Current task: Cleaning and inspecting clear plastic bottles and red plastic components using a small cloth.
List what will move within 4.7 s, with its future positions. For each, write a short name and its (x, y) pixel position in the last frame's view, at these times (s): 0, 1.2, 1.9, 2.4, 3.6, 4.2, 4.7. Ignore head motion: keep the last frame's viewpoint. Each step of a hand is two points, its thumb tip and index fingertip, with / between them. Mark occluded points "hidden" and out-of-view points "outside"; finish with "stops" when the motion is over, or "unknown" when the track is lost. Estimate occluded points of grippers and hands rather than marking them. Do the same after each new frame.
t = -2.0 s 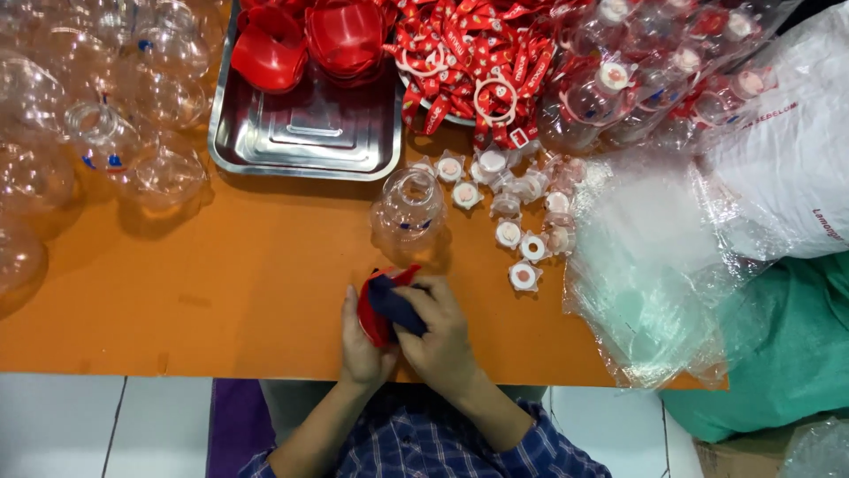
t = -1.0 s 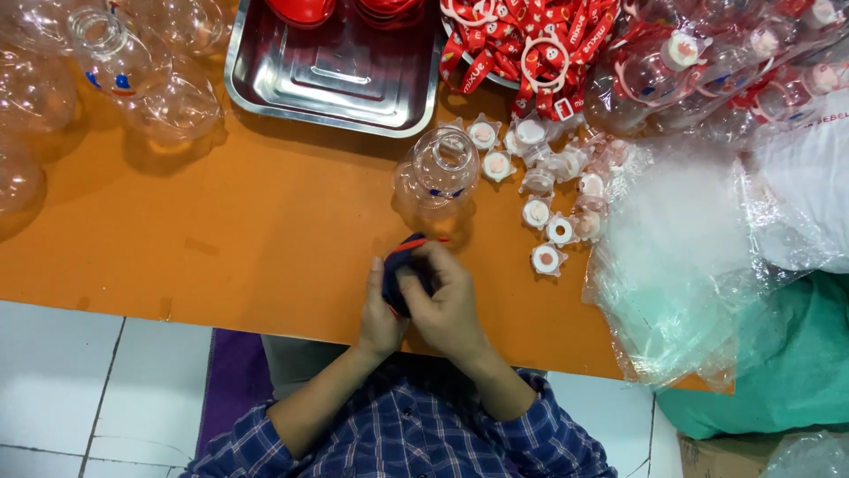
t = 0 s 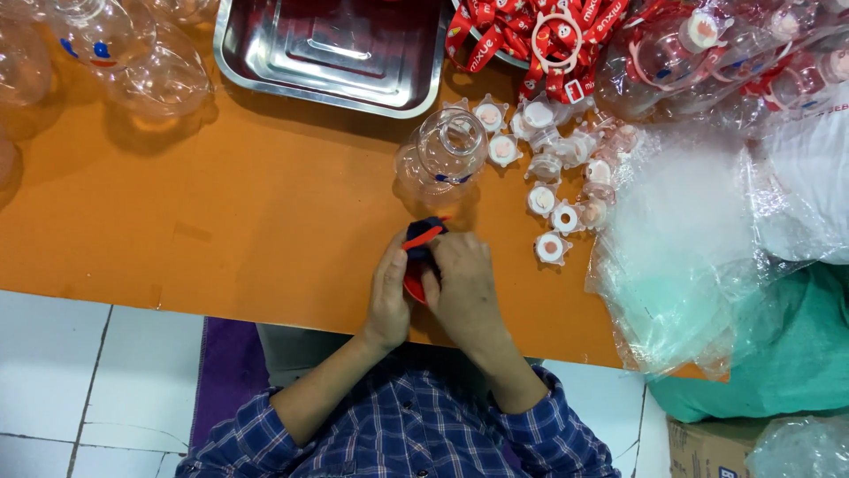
small dark blue cloth: (422, 246) (408, 252) (400, 258) (402, 252) (400, 257) (394, 278) (396, 282)
left hand: (395, 247)/(431, 230) (376, 236)/(422, 237) (373, 238)/(418, 240) (375, 234)/(419, 236) (369, 232)/(410, 237) (376, 238)/(416, 255) (372, 241)/(409, 256)
right hand: (426, 264)/(422, 249) (422, 264)/(412, 260) (383, 262)/(395, 255) (411, 270)/(404, 255) (387, 313)/(394, 267) (399, 320)/(383, 290) (403, 334)/(389, 303)

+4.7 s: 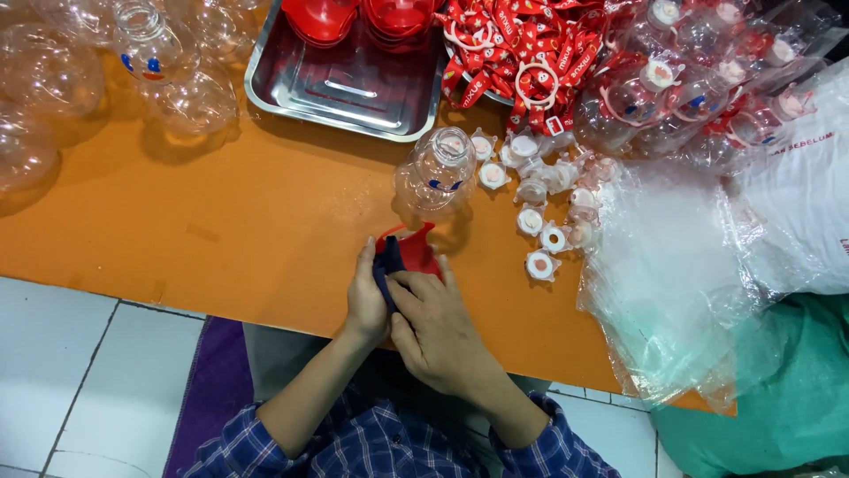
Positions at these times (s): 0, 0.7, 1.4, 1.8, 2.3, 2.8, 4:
red plastic cape-shaped piece: (411, 260) (404, 254) (407, 271) (408, 275) (404, 274) (399, 276) (430, 279)
small dark blue cloth: (389, 268) (383, 267) (433, 235) (426, 249) (399, 282) (397, 275) (486, 287)
left hand: (369, 238)/(403, 254) (366, 243)/(403, 244) (376, 245)/(414, 238) (376, 248)/(415, 241) (371, 251)/(414, 250) (368, 252)/(415, 253) (405, 261)/(414, 257)
right hand: (393, 316)/(382, 291) (382, 297)/(373, 265) (428, 237)/(435, 234) (425, 256)/(436, 253) (386, 280)/(381, 266) (395, 283)/(389, 267) (459, 298)/(458, 285)

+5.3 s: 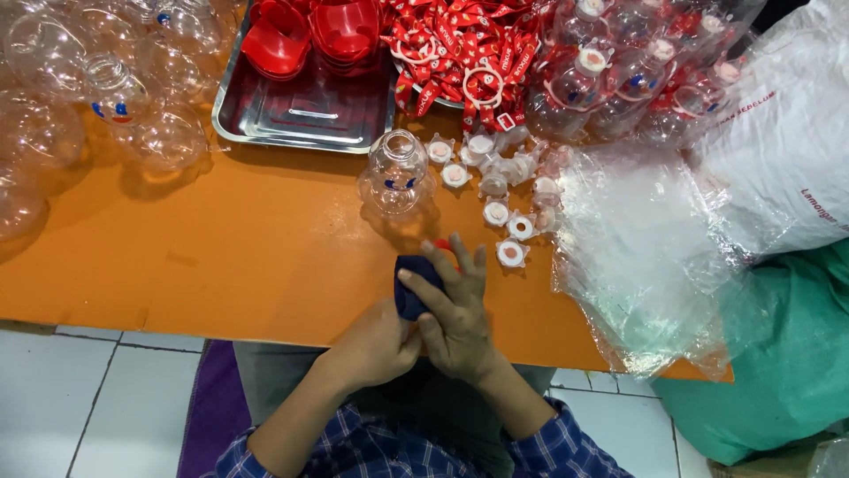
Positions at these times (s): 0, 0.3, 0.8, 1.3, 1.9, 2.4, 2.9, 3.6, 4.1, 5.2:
red plastic cape-shaped piece: (432, 274) (435, 269) (425, 291) (398, 270) (399, 265) (414, 260) (413, 261) (455, 240) (422, 206) (441, 206)
small dark blue cloth: (415, 285) (419, 284) (449, 242) (424, 273) (423, 272) (397, 289) (407, 283) (483, 224) (442, 185) (440, 176)
left hand: (429, 325)/(424, 336) (426, 322)/(436, 335) (432, 317)/(452, 302) (374, 302)/(413, 287) (370, 319)/(424, 270) (394, 297)/(415, 278) (391, 284)/(422, 271) (446, 233)/(472, 229) (418, 198)/(442, 197) (429, 209)/(431, 231)
right hand: (419, 316)/(401, 271) (422, 316)/(407, 271) (460, 273)/(449, 230) (414, 305)/(417, 262) (410, 323)/(416, 259) (387, 350)/(381, 284) (399, 316)/(393, 267) (472, 253)/(485, 212) (440, 209)/(433, 179) (436, 203)/(425, 169)

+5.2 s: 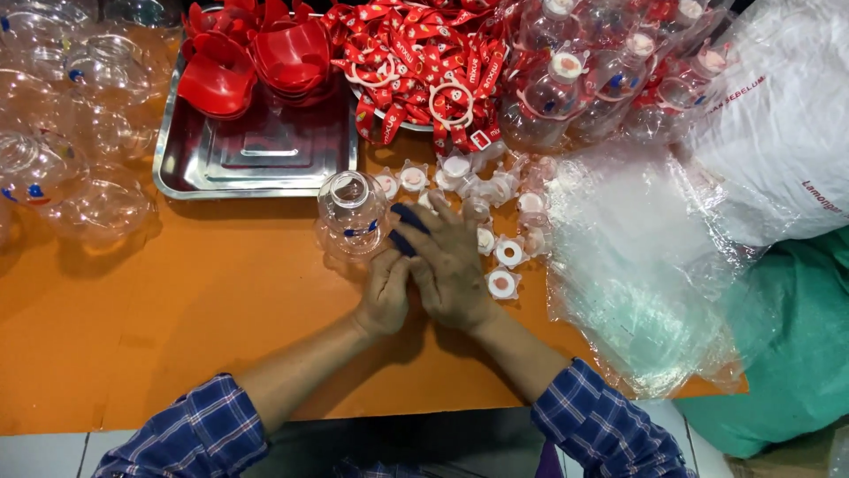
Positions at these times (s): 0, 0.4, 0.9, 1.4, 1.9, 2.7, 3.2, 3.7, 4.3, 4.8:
red plastic cape-shaped piece: (417, 250) (424, 253) (430, 256) (437, 258) (424, 250) (409, 242) (414, 236) (431, 249) (440, 260) (451, 248)
small dark blue cloth: (409, 228) (441, 208) (418, 229) (468, 202) (447, 199) (428, 210) (439, 205) (450, 214) (452, 226) (474, 217)
left hand: (404, 254)/(409, 279) (409, 256)/(422, 280) (413, 257)/(411, 288) (419, 240)/(443, 270) (407, 252)/(434, 249) (398, 244)/(423, 214) (416, 255)/(431, 224) (416, 257)/(441, 248) (422, 263)/(437, 279) (461, 278)/(434, 218)
right hand: (407, 263)/(392, 220) (448, 233)/(449, 190) (421, 252)/(407, 221) (487, 204)/(464, 191) (454, 229)/(449, 186) (436, 247)/(429, 196) (442, 243)/(441, 192) (467, 223)/(448, 186) (467, 213)/(447, 195) (492, 197)/(469, 210)

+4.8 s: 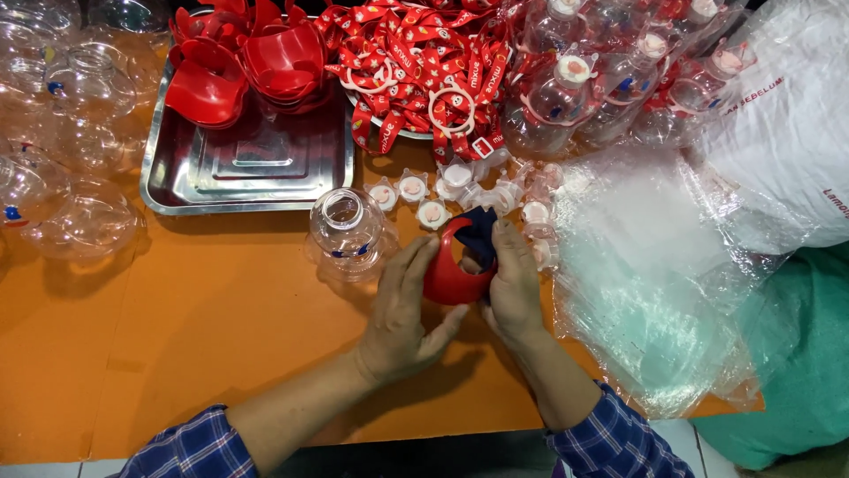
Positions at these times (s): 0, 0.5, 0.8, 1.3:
red plastic cape-shaped piece: (454, 271) (440, 272) (432, 280) (421, 282)
small dark blue cloth: (478, 236) (480, 257) (467, 238) (419, 276)
left hand: (464, 303)/(435, 241) (455, 295)/(428, 225) (409, 259)/(435, 237) (390, 243)/(428, 236)
right hand: (498, 215)/(473, 229) (494, 224)/(482, 216) (472, 240)/(493, 220) (418, 290)/(406, 268)

